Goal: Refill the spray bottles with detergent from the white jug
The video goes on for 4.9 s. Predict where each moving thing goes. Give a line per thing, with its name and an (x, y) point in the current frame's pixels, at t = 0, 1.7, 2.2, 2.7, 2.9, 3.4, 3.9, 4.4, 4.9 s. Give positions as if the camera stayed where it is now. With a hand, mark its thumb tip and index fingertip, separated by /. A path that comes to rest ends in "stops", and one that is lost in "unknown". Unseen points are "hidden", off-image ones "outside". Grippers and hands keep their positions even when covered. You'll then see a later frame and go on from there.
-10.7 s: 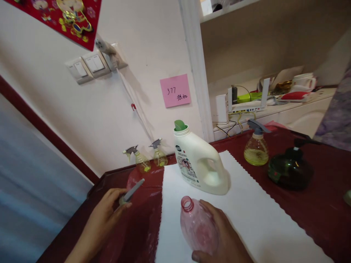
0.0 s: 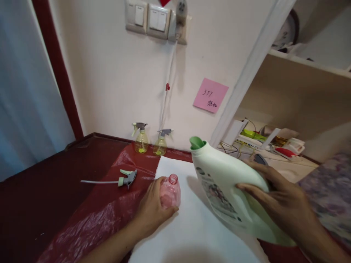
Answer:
pink translucent bottle: (171, 193) (177, 195) (178, 195) (177, 194) (177, 194) (170, 195) (169, 195) (178, 196) (179, 198)
grey spray head with mint collar: (128, 178) (131, 176) (148, 159) (183, 126) (190, 133) (175, 163) (179, 167) (180, 167) (176, 167)
white detergent jug: (233, 191) (216, 165) stops
left hand: (172, 204)/(167, 180) (122, 180)/(125, 175) unknown
right hand: (238, 183)/(242, 164) (184, 210)/(187, 197) (187, 207)/(188, 195) (187, 207)/(188, 196) (186, 207)/(187, 196) (173, 213)/(180, 185) (171, 214)/(177, 184) (182, 198)/(188, 175) (172, 166)/(174, 167)

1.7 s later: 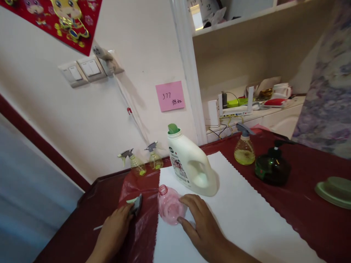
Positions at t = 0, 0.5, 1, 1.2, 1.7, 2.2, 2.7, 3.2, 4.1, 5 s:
grey spray head with mint collar: (136, 204) (133, 187) (128, 154) (135, 158) (155, 179) (160, 181) (162, 179) (155, 183) stops
right hand: (184, 216)/(179, 203) (185, 211)/(181, 201) (186, 211)/(181, 201) (185, 212)/(180, 202) (181, 221)/(178, 192) (180, 224)/(176, 192) (177, 206)/(175, 182) (156, 182)/(159, 181) (159, 184)/(161, 182) (158, 183)/(161, 181)

